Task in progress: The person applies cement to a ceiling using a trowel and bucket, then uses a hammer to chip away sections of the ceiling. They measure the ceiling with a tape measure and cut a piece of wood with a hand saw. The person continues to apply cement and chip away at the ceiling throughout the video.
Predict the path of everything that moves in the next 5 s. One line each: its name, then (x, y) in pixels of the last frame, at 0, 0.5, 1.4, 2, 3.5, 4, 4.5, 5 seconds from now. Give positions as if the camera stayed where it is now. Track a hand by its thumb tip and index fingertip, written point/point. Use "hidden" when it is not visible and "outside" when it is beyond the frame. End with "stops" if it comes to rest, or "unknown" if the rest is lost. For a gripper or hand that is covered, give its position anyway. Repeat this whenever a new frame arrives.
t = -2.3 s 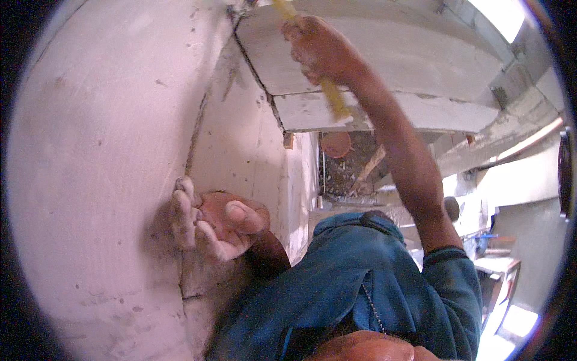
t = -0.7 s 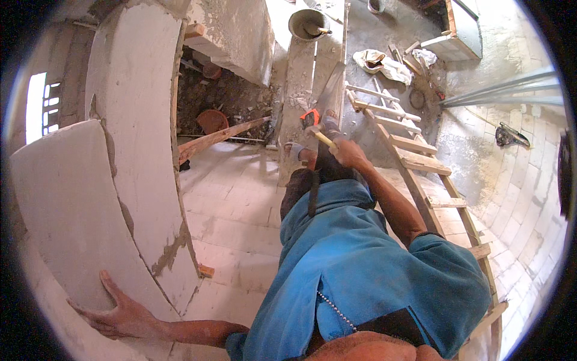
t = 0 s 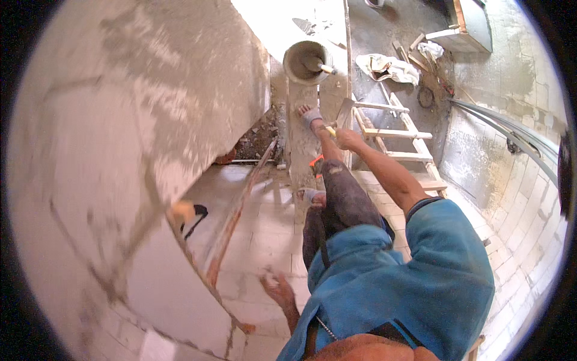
claw hammer with yellow handle: (330, 131) (317, 95) (331, 103) stops
left hand: (277, 276)/(267, 272) (308, 250)/(299, 250) (301, 239)/(304, 242) (295, 246)/(295, 248) (277, 253)/(273, 251) (249, 300)/(248, 297) (214, 338)/(216, 351) (217, 339)/(219, 353)
right hand: (338, 142)/(340, 138) (326, 101)/(327, 97) (335, 120)/(339, 117) (328, 140)/(332, 139) (260, 212)/(255, 201) (229, 297)/(218, 290) (171, 335)/(149, 347) (178, 332)/(151, 347)

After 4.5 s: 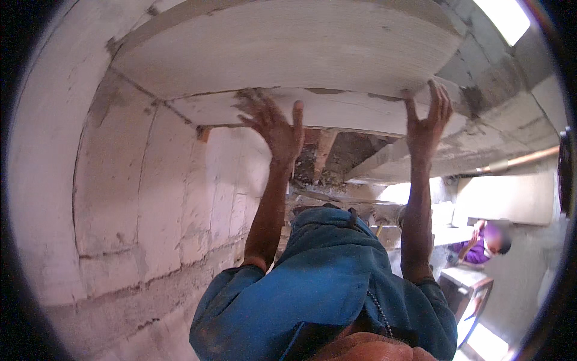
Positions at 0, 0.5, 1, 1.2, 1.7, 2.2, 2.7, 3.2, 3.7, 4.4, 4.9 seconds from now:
claw hammer with yellow handle: (376, 235) (376, 235) (376, 235) (376, 235) (374, 234) (376, 227) (324, 175) (341, 151) (341, 136) (345, 141) (359, 188)
left hand: (296, 107)/(253, 93) (293, 111)/(249, 96) (267, 71)/(241, 37) (296, 116)/(291, 81) (320, 141)/(323, 113) (291, 80)/(284, 43) (266, 34)/outside (257, 30)/outside (266, 32)/outside (283, 37)/outside (263, 32)/outside
right hand: (402, 96)/(429, 79) (391, 100)/(423, 77) (381, 151)/(396, 143) (364, 197)/(364, 195) (372, 234)/(377, 237) (371, 232)/(372, 232) (332, 192)/(338, 182) (336, 154)/(347, 145) (334, 147)/(346, 135) (334, 147)/(344, 137) (357, 202)/(362, 201)

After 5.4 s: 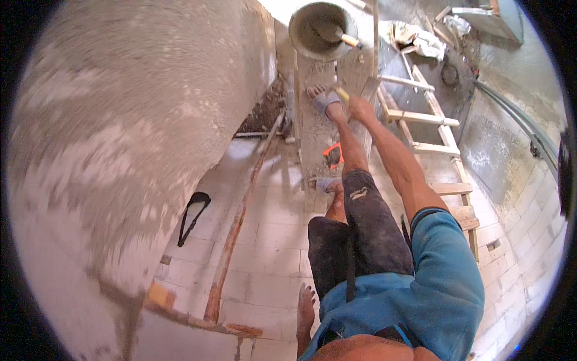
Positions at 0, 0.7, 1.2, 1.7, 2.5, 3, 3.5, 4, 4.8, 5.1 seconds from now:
yellow and black tape measure: hidden hidden outside (308, 290) hidden hidden hidden hidden hidden outside
left hand: (304, 296)/(299, 288) (299, 282)/(298, 279) (293, 277)/(291, 270) (303, 301)/(296, 281) outside outside outside outside outside outside
right hand: (349, 108)/(351, 106) (397, 15)/(405, 8) outside (322, 291)/(306, 276) unknown

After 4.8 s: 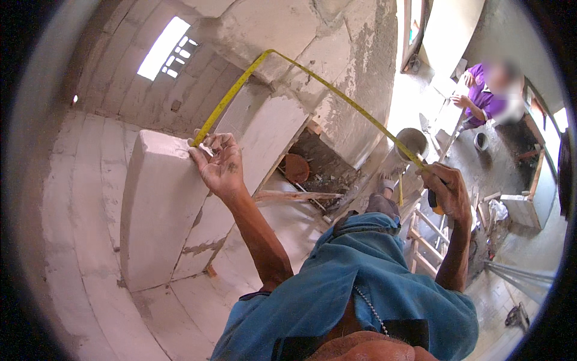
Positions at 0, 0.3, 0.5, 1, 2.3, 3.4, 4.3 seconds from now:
yellow and black tape measure: (434, 191) (430, 193) (431, 191) (419, 231) (420, 214) (425, 139) hidden
left hand: (188, 150)/(198, 138) (188, 150)/(199, 140) (186, 149)/(196, 139) (220, 139)/(203, 135) (356, 243)/(412, 231) (331, 241)/(324, 248) (329, 240)/(319, 245)
right hand: (428, 175)/(423, 176) (423, 177)/(418, 175) (422, 176)/(416, 177) (404, 244)/(401, 224) (413, 211)/(422, 209) (423, 134)/(424, 136) (435, 111)/(438, 112)

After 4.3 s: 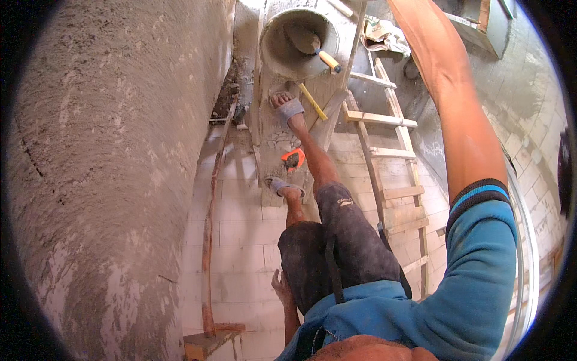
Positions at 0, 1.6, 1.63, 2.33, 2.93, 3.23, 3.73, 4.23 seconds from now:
hand saw with orange handle: (319, 126) (319, 126) (314, 127) (349, 173) hidden hidden (188, 360) outside
left hand: (283, 273)/(277, 271) (272, 280)/(274, 282) (273, 280)/(275, 281) (275, 265)/(276, 261) (274, 264)/(269, 258) (262, 351)/(263, 340) outside unknown
right hand: outside (304, 180)/(305, 179) (304, 180)/(305, 178) (352, 215)/(356, 211) outside/(389, 354) outside outside outside

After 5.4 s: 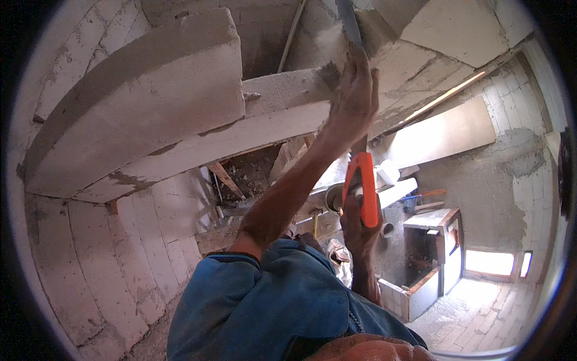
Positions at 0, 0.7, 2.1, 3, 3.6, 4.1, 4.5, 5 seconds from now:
hand saw with orange handle: (360, 99) (376, 101) (385, 119) (388, 120) (392, 115) (391, 112) (392, 126) (364, 133)
left hand: (378, 81)/(359, 51) (393, 108)/(375, 77) (393, 104)/(371, 81) (388, 98)/(377, 82) (386, 91)/(372, 71) (385, 90)/(361, 68) (366, 132)/(348, 95) (399, 137)/(371, 102)
right hand: (351, 206)/(357, 198) (371, 233)/(373, 231) (384, 231)/(387, 231) (388, 225)/(392, 226) (403, 213)/(403, 211) (405, 209)/(405, 204) (403, 218)/(404, 215) (386, 235)/(392, 232)

